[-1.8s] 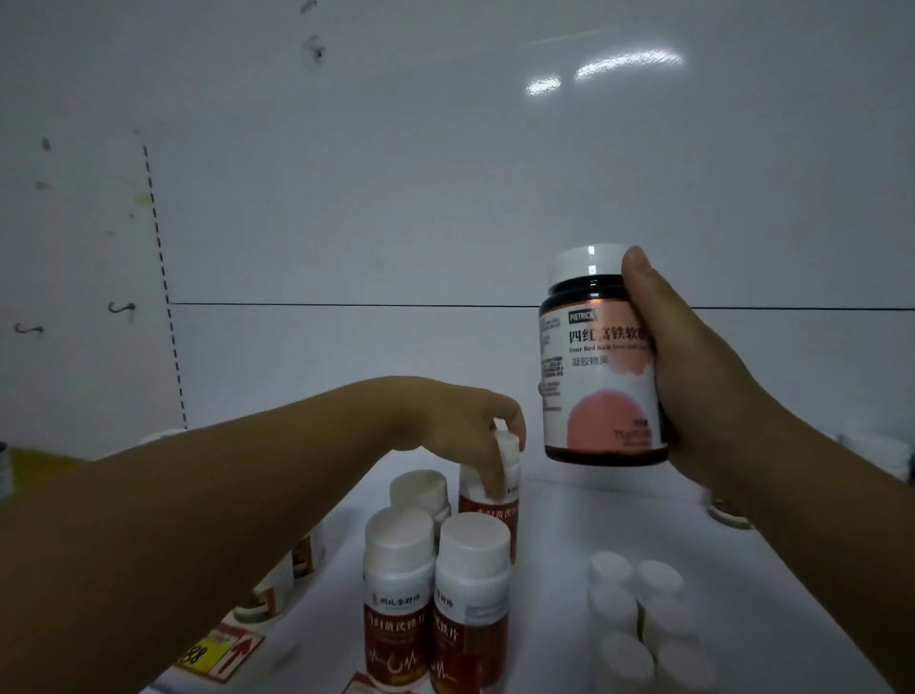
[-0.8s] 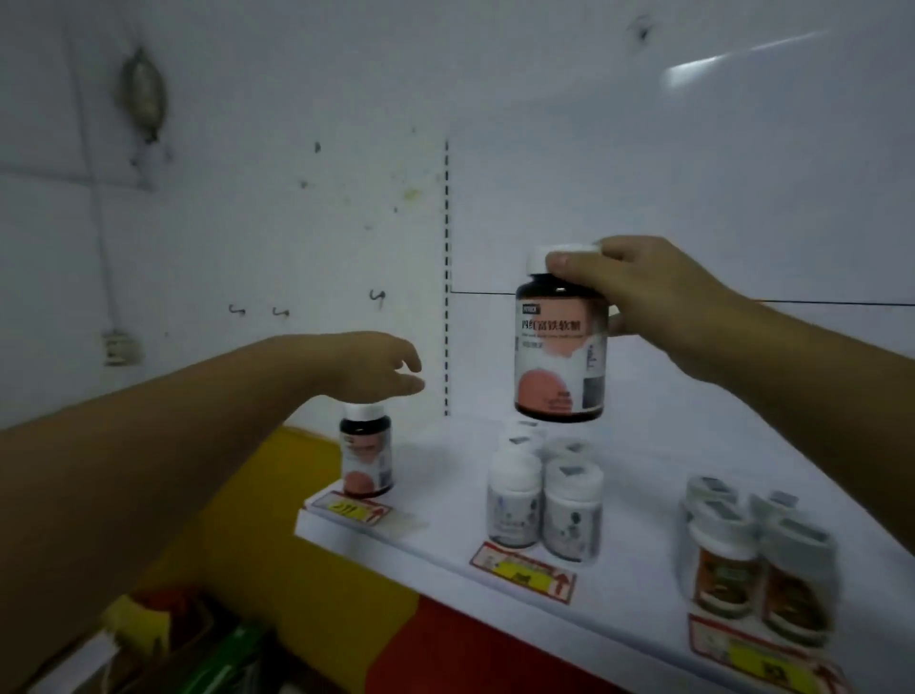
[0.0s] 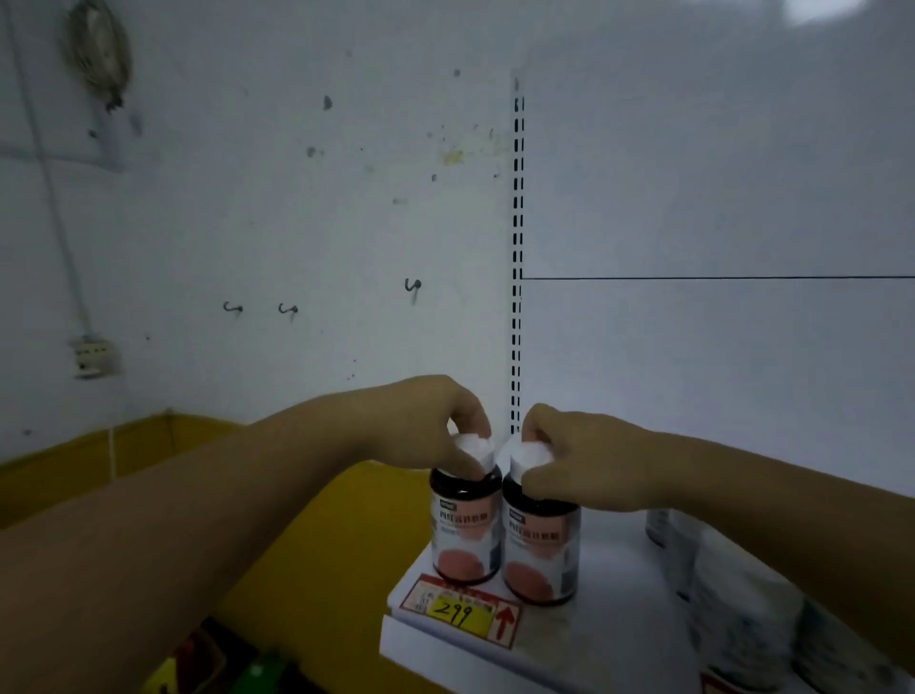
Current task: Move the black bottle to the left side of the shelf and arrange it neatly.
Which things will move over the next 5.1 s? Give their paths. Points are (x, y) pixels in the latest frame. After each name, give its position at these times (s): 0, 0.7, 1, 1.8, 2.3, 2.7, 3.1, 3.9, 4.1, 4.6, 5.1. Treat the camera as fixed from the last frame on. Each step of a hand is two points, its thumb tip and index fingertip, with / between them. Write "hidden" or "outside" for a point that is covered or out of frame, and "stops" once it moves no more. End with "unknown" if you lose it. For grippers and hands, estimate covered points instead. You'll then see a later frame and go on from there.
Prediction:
left hand: (488, 467)/(490, 434) (488, 404)/(486, 384) (518, 431)/(525, 395) unknown
right hand: (507, 477)/(516, 455) (488, 439)/(506, 384) (601, 467)/(624, 382) unknown

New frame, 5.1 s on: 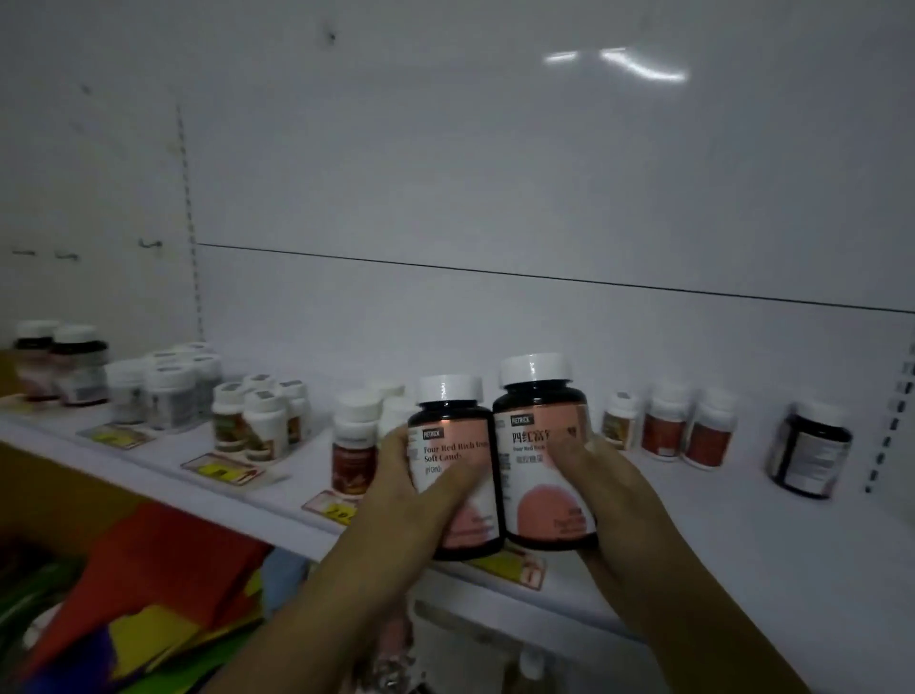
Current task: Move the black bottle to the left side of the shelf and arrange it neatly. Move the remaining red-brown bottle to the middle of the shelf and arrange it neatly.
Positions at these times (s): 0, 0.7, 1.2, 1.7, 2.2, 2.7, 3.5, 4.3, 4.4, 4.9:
black bottle with pink label: (456, 467) (81, 453) outside (46, 301) (61, 314) (76, 327) stops
black bottle with pink label: (545, 452) (141, 430) (34, 252) (109, 305) (88, 330) (105, 336) hidden hidden hidden hidden
left hand: (487, 445)/(455, 416) (89, 440)/(85, 434) outside/(29, 243) (46, 263)/(76, 280) unknown
right hand: (554, 439)/(514, 425) (135, 375)/(153, 371) outside/(10, 206) (98, 298)/(124, 283) (85, 320)/(95, 333) (89, 322)/(133, 330) (273, 366)/(315, 339) (648, 470)/(680, 428) (670, 467)/(705, 433) (690, 442)/(708, 433)

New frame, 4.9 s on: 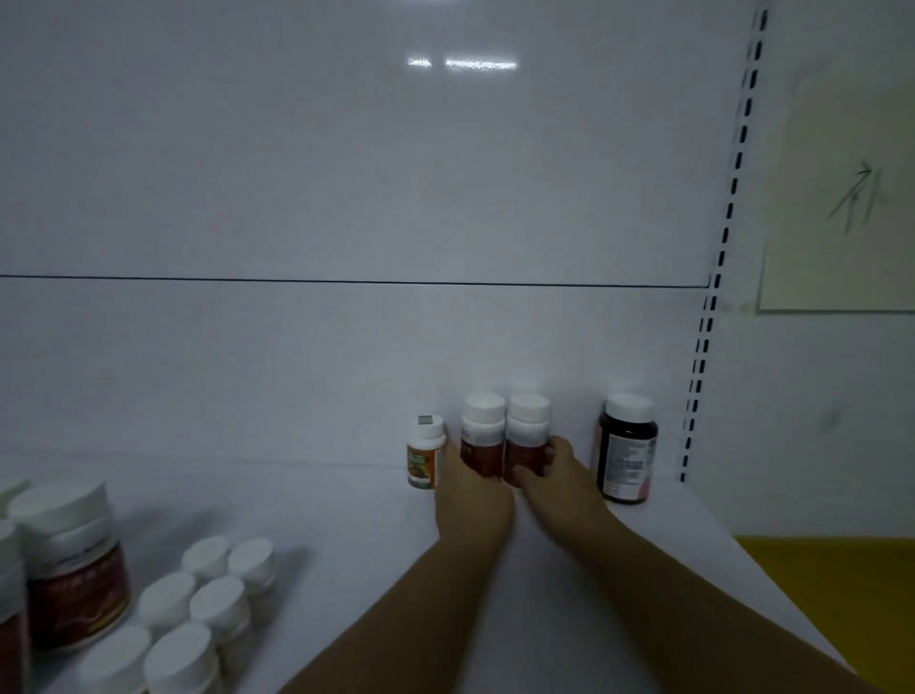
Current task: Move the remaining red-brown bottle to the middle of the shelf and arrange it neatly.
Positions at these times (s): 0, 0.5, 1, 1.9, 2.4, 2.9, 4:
white bottle with red-brown label: (483, 435) (491, 443) (499, 457) hidden outside outside (51, 442)
white bottle with red-brown label: (528, 436) (533, 439) (546, 442) hidden hidden outside (49, 455)
left hand: (499, 477)/(445, 428) (505, 476)/(476, 453) (529, 471)/(504, 453) unknown
right hand: (511, 466)/(534, 447) (512, 463)/(537, 445) (535, 416)/(532, 418) unknown

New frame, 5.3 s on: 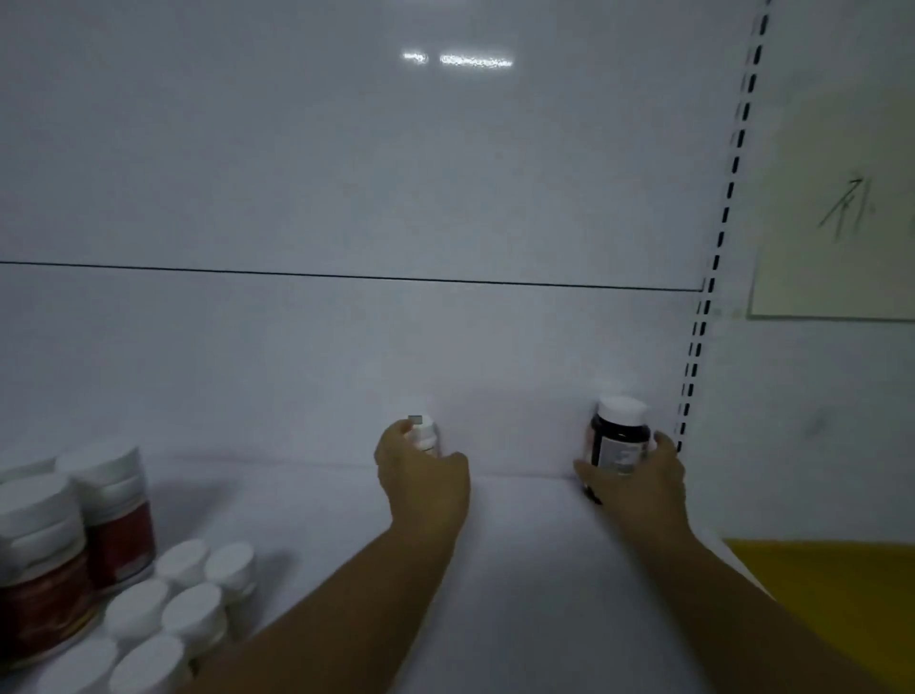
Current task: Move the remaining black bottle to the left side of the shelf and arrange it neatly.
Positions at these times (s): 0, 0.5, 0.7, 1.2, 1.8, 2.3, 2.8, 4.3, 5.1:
black bottle with pink label: (616, 445) (569, 427) (562, 437) (522, 436) outside outside outside outside outside
small white bottle with orange-green label: (420, 441) (457, 445) (488, 456) (419, 379) hidden outside outside hidden outside
left hand: (456, 447)/(411, 419) (489, 463)/(451, 442) (518, 474)/(486, 447) (457, 410)/(432, 375) unknown
right hand: (570, 463)/(646, 429) (580, 430)/(578, 415) (589, 398)/(526, 419) (550, 465)/(483, 390) unknown

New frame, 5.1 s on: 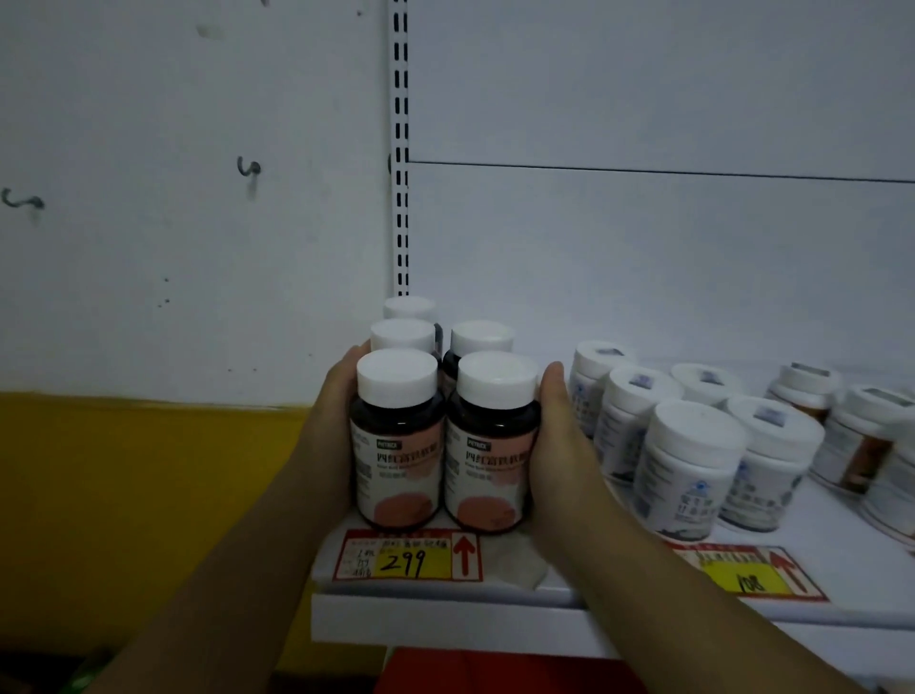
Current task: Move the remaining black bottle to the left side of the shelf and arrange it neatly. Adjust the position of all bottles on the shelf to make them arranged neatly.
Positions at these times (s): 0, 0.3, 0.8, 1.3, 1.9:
black bottle with pink label: (492, 444) (493, 441) (577, 456) stops
black bottle with pink label: (479, 348) (481, 345) (516, 347) stops
left hand: (375, 350)/(439, 379) (374, 341)/(443, 371) (324, 319)/(332, 286) (720, 388)/(670, 324) (652, 354)/(592, 361)
right hand: (544, 368)/(475, 378) (541, 361)/(475, 372) (638, 418)/(598, 376) outside (775, 371)/(700, 384)

